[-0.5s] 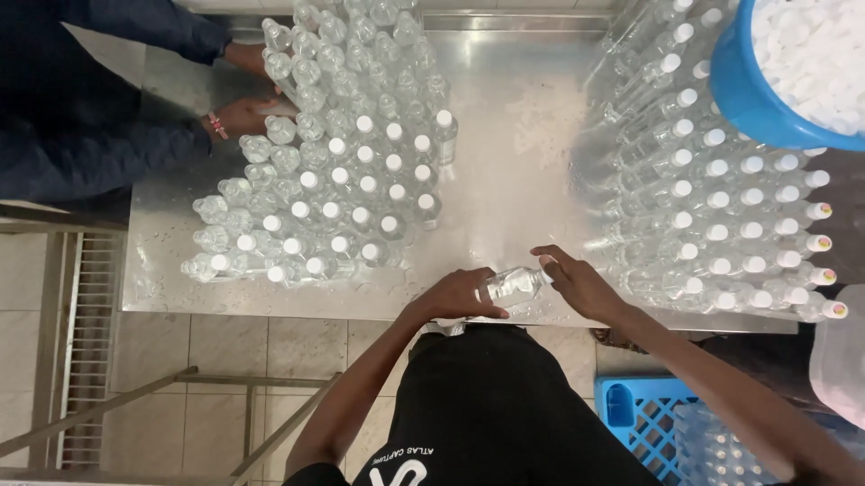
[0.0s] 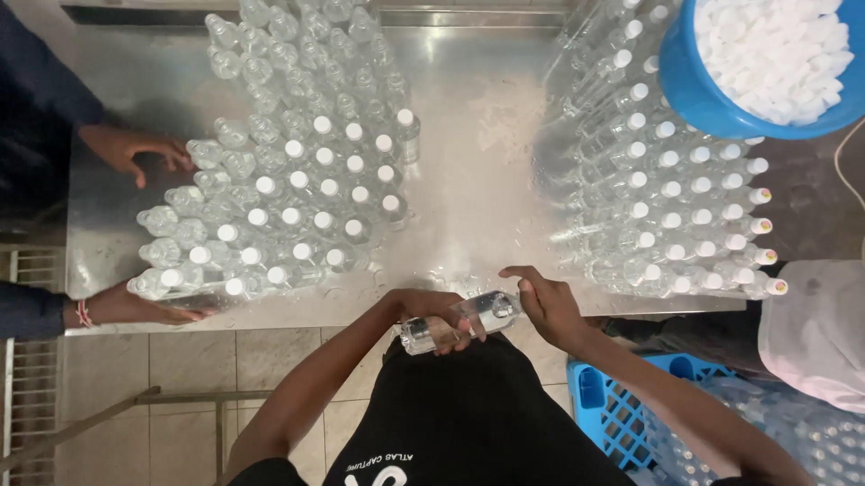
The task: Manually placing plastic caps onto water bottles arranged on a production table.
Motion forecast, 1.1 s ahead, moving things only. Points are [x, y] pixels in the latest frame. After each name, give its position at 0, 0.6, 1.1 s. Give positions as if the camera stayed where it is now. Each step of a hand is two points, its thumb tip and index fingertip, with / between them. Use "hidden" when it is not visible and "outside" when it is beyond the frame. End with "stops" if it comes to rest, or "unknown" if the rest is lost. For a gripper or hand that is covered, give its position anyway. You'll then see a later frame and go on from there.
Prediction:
clear plastic water bottle with white cap: [462, 323] [519, 298] [628, 295]
left hand: [474, 330]/[479, 343] [518, 296]/[530, 281] [537, 316]/[548, 286]
right hand: [527, 286]/[505, 275] [563, 296]/[553, 302] [639, 305]/[657, 301]

